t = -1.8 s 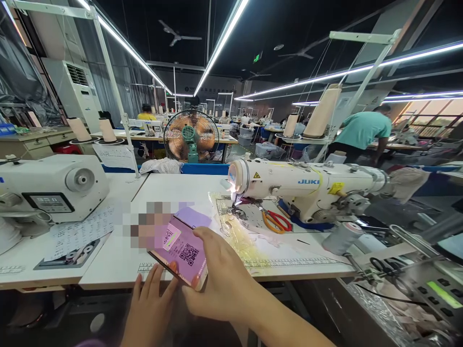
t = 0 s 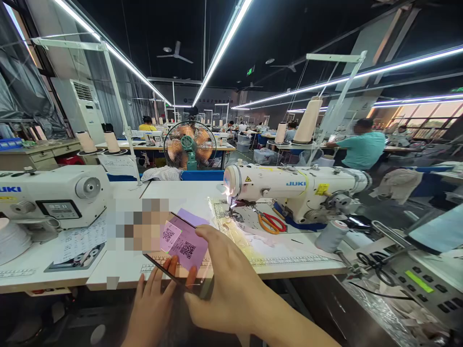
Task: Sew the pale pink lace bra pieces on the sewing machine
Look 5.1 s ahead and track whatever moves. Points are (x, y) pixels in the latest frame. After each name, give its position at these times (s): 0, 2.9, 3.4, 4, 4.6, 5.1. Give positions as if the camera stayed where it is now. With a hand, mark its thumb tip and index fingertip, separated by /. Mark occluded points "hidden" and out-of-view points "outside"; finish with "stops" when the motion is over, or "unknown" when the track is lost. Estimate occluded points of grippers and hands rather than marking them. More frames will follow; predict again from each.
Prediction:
smartphone: (177, 249) (179, 245) (180, 246) (194, 260) (199, 262) (198, 261)
right hand: (197, 287)/(196, 232) (201, 279)/(199, 229) (202, 282)/(203, 226) (222, 297)/(220, 238) (231, 301)/(225, 241) (227, 298)/(222, 241)

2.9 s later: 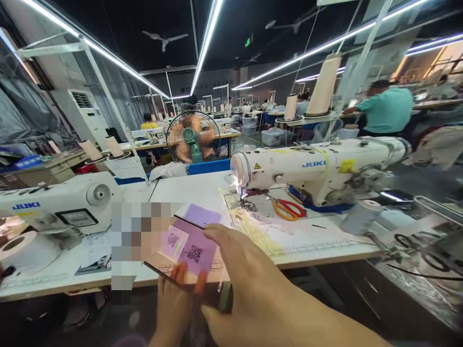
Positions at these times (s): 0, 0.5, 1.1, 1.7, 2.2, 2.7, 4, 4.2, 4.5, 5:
smartphone: (184, 256) (186, 257) (203, 269) (209, 269) (208, 268) (208, 267) (214, 278) (222, 284) (217, 275) (220, 252)
right hand: (213, 292)/(204, 236) (215, 294)/(208, 233) (240, 308)/(230, 243) (250, 310)/(236, 246) (245, 306)/(233, 245) (243, 305)/(232, 245) (239, 318)/(235, 249) (252, 325)/(244, 254) (259, 318)/(246, 252) (248, 285)/(239, 237)

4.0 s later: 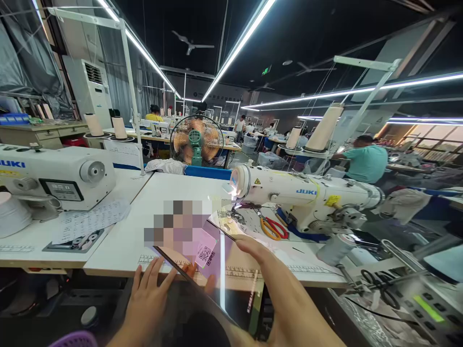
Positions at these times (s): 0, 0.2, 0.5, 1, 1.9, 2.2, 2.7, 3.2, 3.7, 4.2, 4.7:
smartphone: (210, 270) (214, 278) (209, 269) (211, 251) (214, 249) (217, 248) stops
left hand: (167, 289)/(176, 270) (164, 284)/(176, 271) (166, 284)/(173, 270) (161, 280)/(175, 266) (165, 274)/(177, 259) (166, 273)/(177, 259) (170, 270)/(177, 256) (170, 268)/(179, 255) (168, 268)/(178, 255) (169, 268)/(178, 255) (169, 267)/(175, 257)
right hand: (229, 309)/(240, 244) (239, 319)/(245, 250) (243, 315)/(246, 250) (232, 286)/(234, 238) (217, 250)/(221, 232) (229, 238)/(227, 230) (228, 236)/(224, 229) (234, 237)/(228, 233) (232, 240)/(225, 233) (234, 236)/(229, 229) (219, 236)/(213, 229)

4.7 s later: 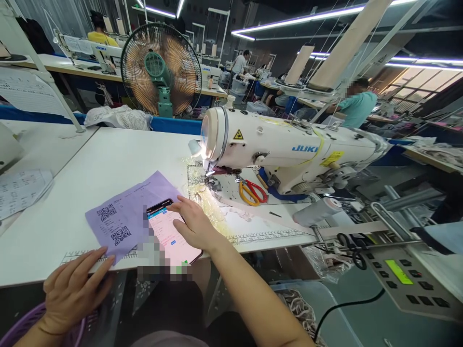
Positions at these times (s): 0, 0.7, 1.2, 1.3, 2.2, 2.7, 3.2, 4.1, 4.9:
right hand: (175, 220)/(168, 210) (206, 213)/(199, 209) (195, 228)/(187, 220) (195, 229)/(187, 221) (198, 229)/(187, 225) (202, 226)/(192, 224) (202, 229)/(192, 231) (216, 224)/(208, 223) (196, 294)/(186, 269)

